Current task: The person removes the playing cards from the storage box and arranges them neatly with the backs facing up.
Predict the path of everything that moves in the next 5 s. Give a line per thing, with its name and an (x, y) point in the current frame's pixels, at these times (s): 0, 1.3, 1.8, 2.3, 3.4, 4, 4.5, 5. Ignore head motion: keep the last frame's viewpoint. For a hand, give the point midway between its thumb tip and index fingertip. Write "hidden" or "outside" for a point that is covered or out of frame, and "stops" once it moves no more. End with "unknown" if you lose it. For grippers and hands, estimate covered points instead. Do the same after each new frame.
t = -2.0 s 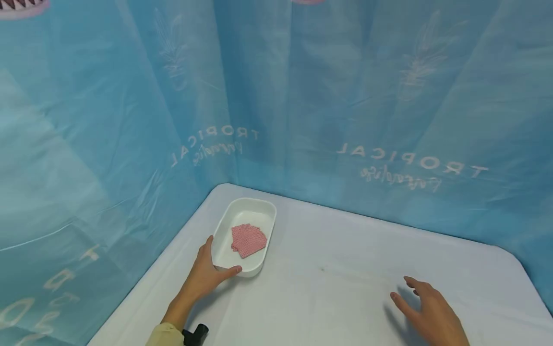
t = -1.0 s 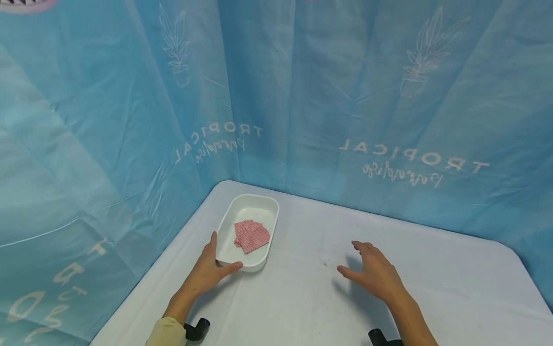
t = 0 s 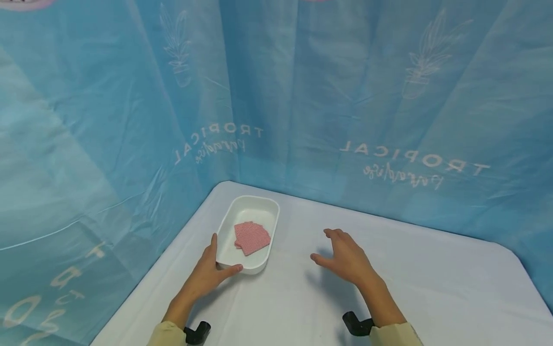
right hand: (319, 244) (286, 233) (274, 227) (257, 227) (249, 246) (252, 246) (250, 244) (249, 239)

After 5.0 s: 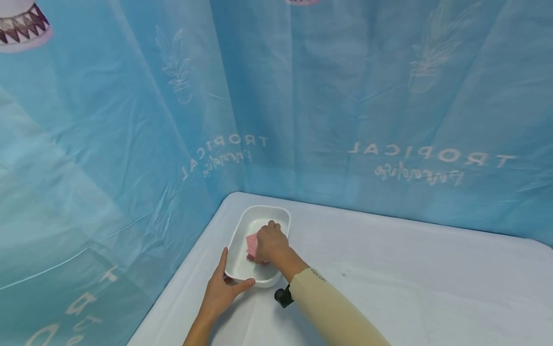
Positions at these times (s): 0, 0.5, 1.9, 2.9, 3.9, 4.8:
red-backed playing card: (258, 244) (265, 236) (302, 239) (304, 243) (310, 246) (310, 246)
right hand: (260, 250) (269, 233) (307, 242) (308, 245) (285, 226) (264, 242)

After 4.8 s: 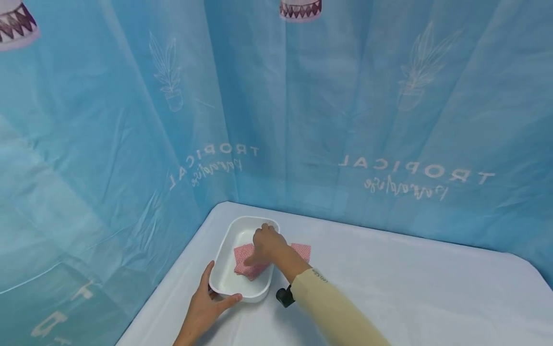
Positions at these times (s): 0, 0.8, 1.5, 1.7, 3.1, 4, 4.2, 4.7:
red-backed playing card: (256, 265) hidden hidden hidden (253, 260) (259, 250) (266, 247) (287, 243)
right hand: (253, 254) (251, 269) (253, 274) (253, 273) (249, 258) (260, 249) (267, 248) (290, 243)

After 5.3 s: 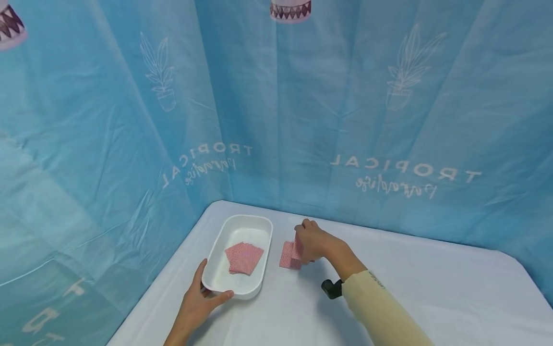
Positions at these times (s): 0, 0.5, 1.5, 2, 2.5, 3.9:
red-backed playing card: (297, 248) (307, 255) (310, 260) (310, 260) (315, 260) (315, 260)
right hand: (300, 247) (310, 255) (311, 264) (312, 265) (300, 258) (252, 259)

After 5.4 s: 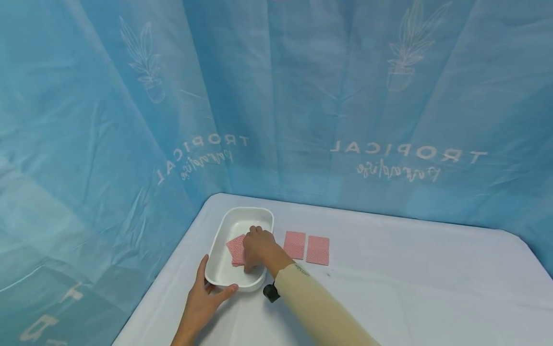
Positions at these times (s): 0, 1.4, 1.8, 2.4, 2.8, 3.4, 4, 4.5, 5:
red-backed playing card: (247, 252) (246, 250) (244, 247) (243, 241) (243, 239) (258, 235) (275, 237) (293, 241) (305, 244)
right hand: (250, 262) (250, 255) (248, 250) (243, 241) (244, 238) (260, 236) (277, 237) (292, 239) (306, 242)

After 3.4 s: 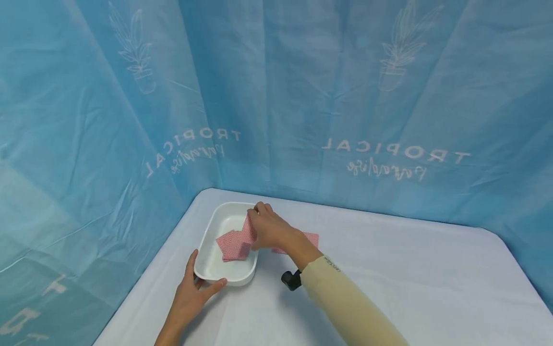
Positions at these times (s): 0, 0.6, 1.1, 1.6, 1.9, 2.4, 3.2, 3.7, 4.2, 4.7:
red-backed playing card: (249, 231) (267, 233) (285, 236) (296, 239) (302, 240) (313, 242) (323, 244) (329, 247) (329, 249) (332, 252)
right hand: (251, 231) (267, 233) (283, 235) (296, 238) (302, 240) (314, 245) (324, 247) (328, 251) (329, 253) (314, 242)

